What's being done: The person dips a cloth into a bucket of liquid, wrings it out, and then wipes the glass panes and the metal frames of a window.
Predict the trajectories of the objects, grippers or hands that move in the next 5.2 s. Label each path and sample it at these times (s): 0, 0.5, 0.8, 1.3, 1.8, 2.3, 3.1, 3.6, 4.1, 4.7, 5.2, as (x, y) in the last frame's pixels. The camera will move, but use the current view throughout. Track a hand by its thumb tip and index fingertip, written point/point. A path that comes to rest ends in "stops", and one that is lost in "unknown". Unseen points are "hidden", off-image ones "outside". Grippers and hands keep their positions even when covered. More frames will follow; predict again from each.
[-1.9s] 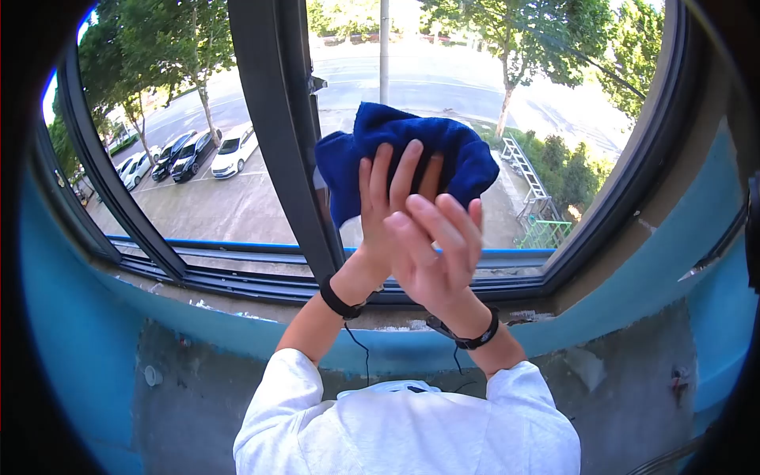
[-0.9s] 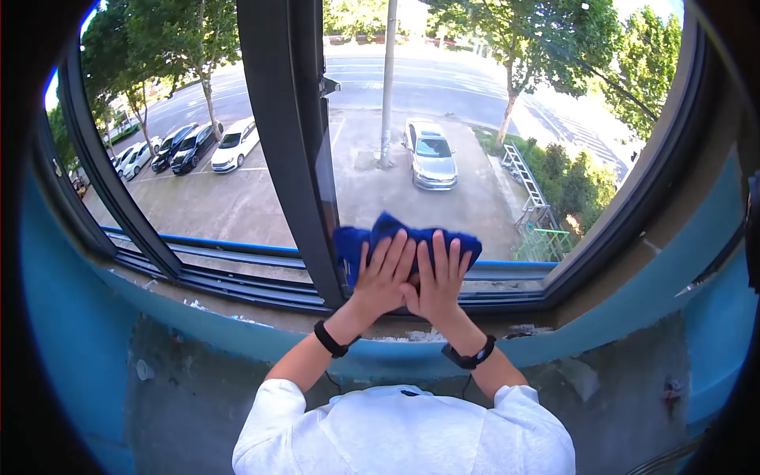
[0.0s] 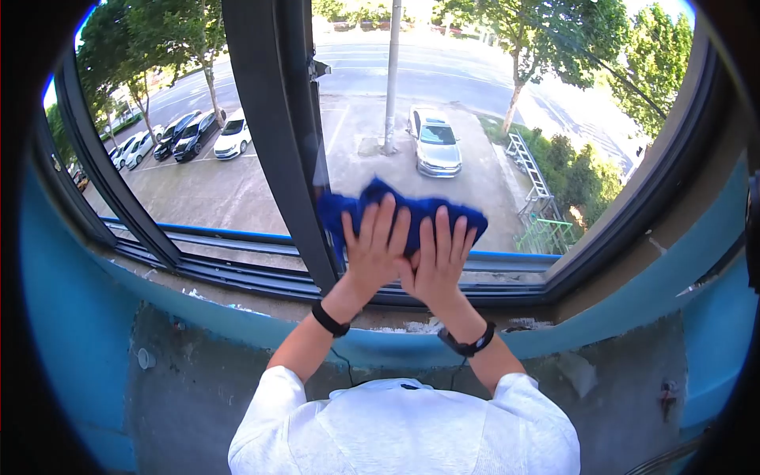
blue cloth: (404, 216) (533, 157) (601, 196) (528, 194) (356, 193) (505, 202) (477, 199) (326, 201) (575, 223) (461, 210) (356, 213)
left hand: (417, 242)/(405, 208) (553, 190)/(548, 143) (611, 229)/(624, 198) (546, 224)/(546, 188) (370, 223)/(350, 184) (520, 233)/(506, 194) (494, 230)/(481, 190) (339, 226)/(296, 198) (583, 251)/(595, 224) (476, 243)/(472, 207) (378, 236)/(346, 202)
right hand: (398, 259)/(423, 217) (545, 202)/(568, 159) (616, 234)/(636, 205) (536, 233)/(568, 195) (349, 238)/(369, 194) (509, 245)/(536, 207) (468, 250)/(518, 198) (315, 250)/(333, 211) (585, 257)/(606, 232) (464, 252)/(497, 221) (361, 252)/(373, 222)

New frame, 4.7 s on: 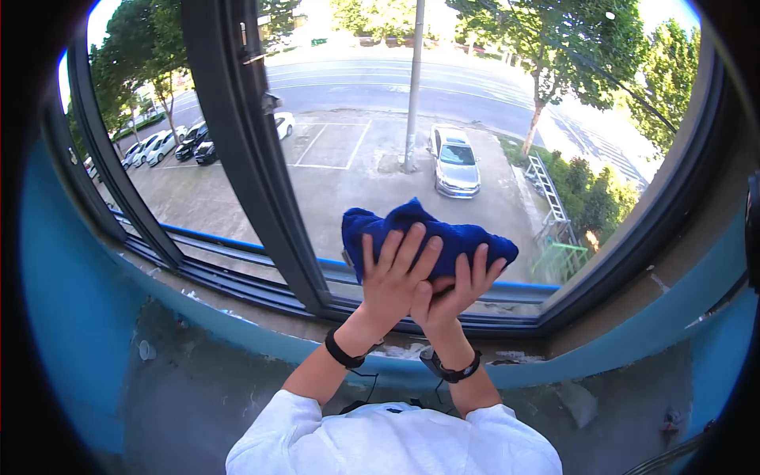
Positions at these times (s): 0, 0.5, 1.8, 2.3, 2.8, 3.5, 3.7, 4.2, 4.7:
blue cloth: (425, 241) (320, 238) (300, 255) (379, 256) (540, 308) (319, 245) (335, 278) (299, 189) (360, 304)
left hand: (443, 275)/(436, 238) (343, 262)/(309, 226) (299, 276)/(279, 247) (406, 281)/(376, 248) (543, 333)/(560, 313) (338, 269)/(328, 237) (346, 300)/(347, 279) (331, 222)/(329, 173) (368, 325)/(372, 306)
right hand: (424, 285)/(462, 254) (324, 276)/(333, 248) (291, 284)/(290, 263) (391, 291)/(390, 269) (541, 331)/(561, 313) (319, 282)/(336, 253) (328, 307)/(338, 284) (303, 234)/(330, 191) (354, 331)/(369, 309)

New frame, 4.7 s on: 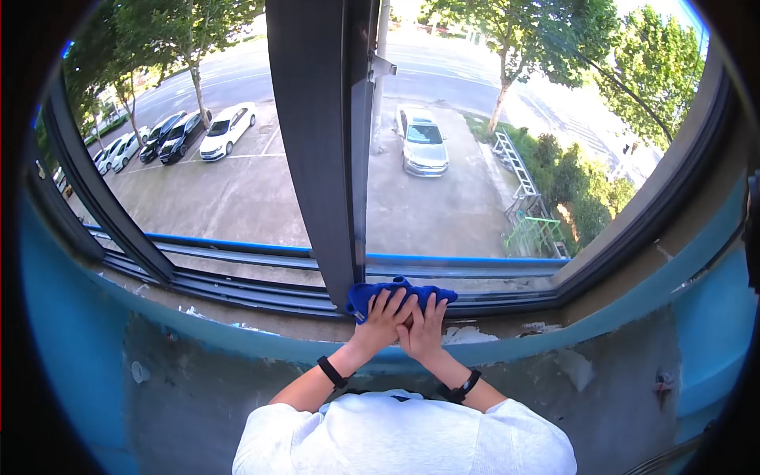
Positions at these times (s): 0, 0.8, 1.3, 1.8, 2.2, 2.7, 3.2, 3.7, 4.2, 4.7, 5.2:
blue cloth: (400, 297) (395, 292) (429, 186) (414, 262) (463, 169) (440, 260) (448, 261) (550, 156) (434, 300) (581, 169) (516, 293)
left hand: (408, 317)/(414, 297) (403, 308)/(407, 288) (459, 228)/(446, 176) (424, 282)/(421, 253) (490, 197)/(474, 137) (448, 280)/(447, 249) (454, 278)/(462, 254) (574, 195)/(575, 134) (442, 316)/(447, 295) (599, 202)/(604, 154) (516, 308)/(531, 289)
right hand: (400, 326)/(413, 301) (396, 320)/(408, 294) (426, 251)/(449, 203) (414, 302)/(426, 268) (459, 224)/(478, 170) (439, 296)/(456, 262) (444, 296)/(465, 265) (547, 204)/(577, 158) (430, 323)/(452, 297) (583, 215)/(607, 169) (509, 320)/(532, 291)

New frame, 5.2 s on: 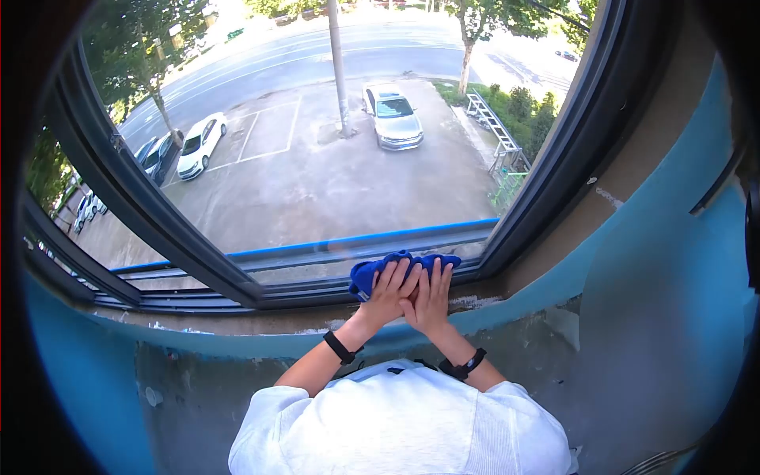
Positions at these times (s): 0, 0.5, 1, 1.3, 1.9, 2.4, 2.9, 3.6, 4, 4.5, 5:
blue cloth: (404, 271) (468, 106) (421, 262) (509, 123) (443, 260) (299, 149) (173, 183) (418, 108) (146, 177) (452, 87) (268, 112)
left hand: (415, 287)/(420, 266) (515, 135)/(490, 66) (437, 276)/(430, 252) (540, 160)/(532, 99) (454, 279)/(462, 253) (362, 180)/(298, 125) (182, 202)/(139, 173) (469, 151)/(466, 79) (162, 185)/(108, 174) (510, 123)/(492, 50) (287, 130)/(231, 72)
right hand: (399, 302)/(423, 267) (482, 160)/(515, 89) (425, 291)/(442, 256) (522, 169)/(556, 111) (454, 286)/(472, 253) (316, 207)/(358, 126) (170, 225)/(167, 175) (464, 150)/(509, 88) (127, 235)/(119, 176) (510, 135)/(542, 72) (262, 156)/(300, 65)

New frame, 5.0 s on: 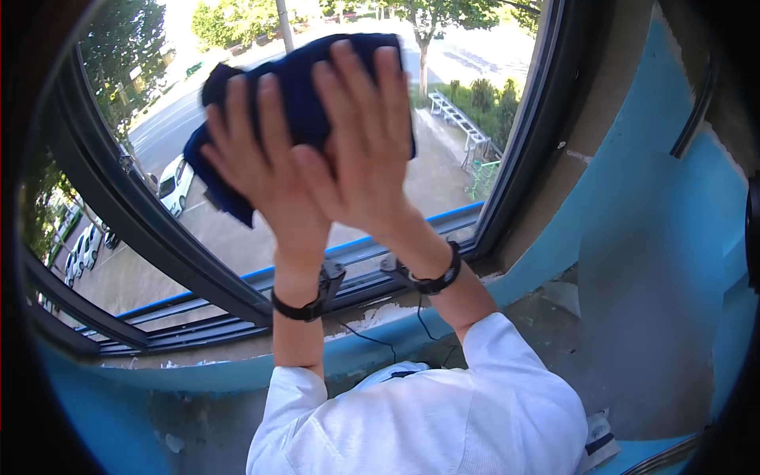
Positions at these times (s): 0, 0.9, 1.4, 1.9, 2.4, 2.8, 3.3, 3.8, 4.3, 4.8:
blue cloth: (303, 113) (498, 131) (377, 232) (250, 280) (225, 289) (221, 296) (217, 321) (204, 342) (200, 252) (441, 119)
dark-framed sliding window pane: (315, 142) (315, 142) (331, 136) (276, 159) (214, 186) (153, 216) (105, 243) (87, 246) (93, 250) (93, 250)
left hand: (318, 127)/(267, 80) (527, 155)/(519, 109) (408, 248)/(383, 211) (276, 288)/(223, 269) (233, 285)/(181, 292) (233, 291)/(182, 298) (214, 318)/(192, 313) (207, 341)/(179, 335) (248, 265)/(210, 226) (486, 146)/(487, 100)
right hand: (300, 150)/(327, 73) (514, 156)/(548, 122) (476, 211)/(522, 172) (462, 201)/(506, 177) (360, 250)/(405, 210) (302, 299)/(316, 247) (257, 329)/(242, 275) (238, 338)/(218, 287) (268, 329)/(270, 316) (456, 185)/(496, 151)

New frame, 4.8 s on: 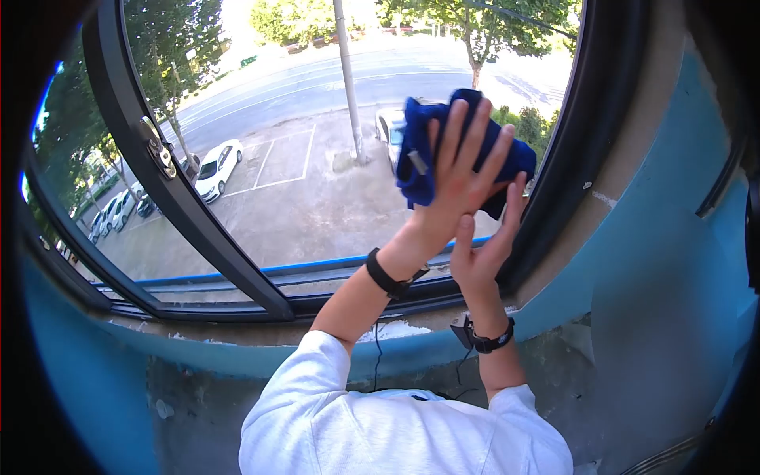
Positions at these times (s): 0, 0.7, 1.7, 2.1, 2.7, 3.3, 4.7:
blue cloth: (463, 148) (353, 156) (498, 94) (494, 143) (305, 139) (250, 155) (251, 196)
left hand: (506, 180)/(509, 133) (381, 181)/(364, 136) (545, 116)/(531, 66) (526, 171)/(523, 132) (331, 147)/(295, 105) (270, 166)/(223, 141) (260, 209)/(221, 191)
right hand: (469, 216)/(514, 186) (334, 238)/(388, 149) (503, 126)/(553, 84) (494, 184)/(539, 144) (296, 179)/(325, 114) (244, 204)/(248, 149) (235, 245)/(239, 202)

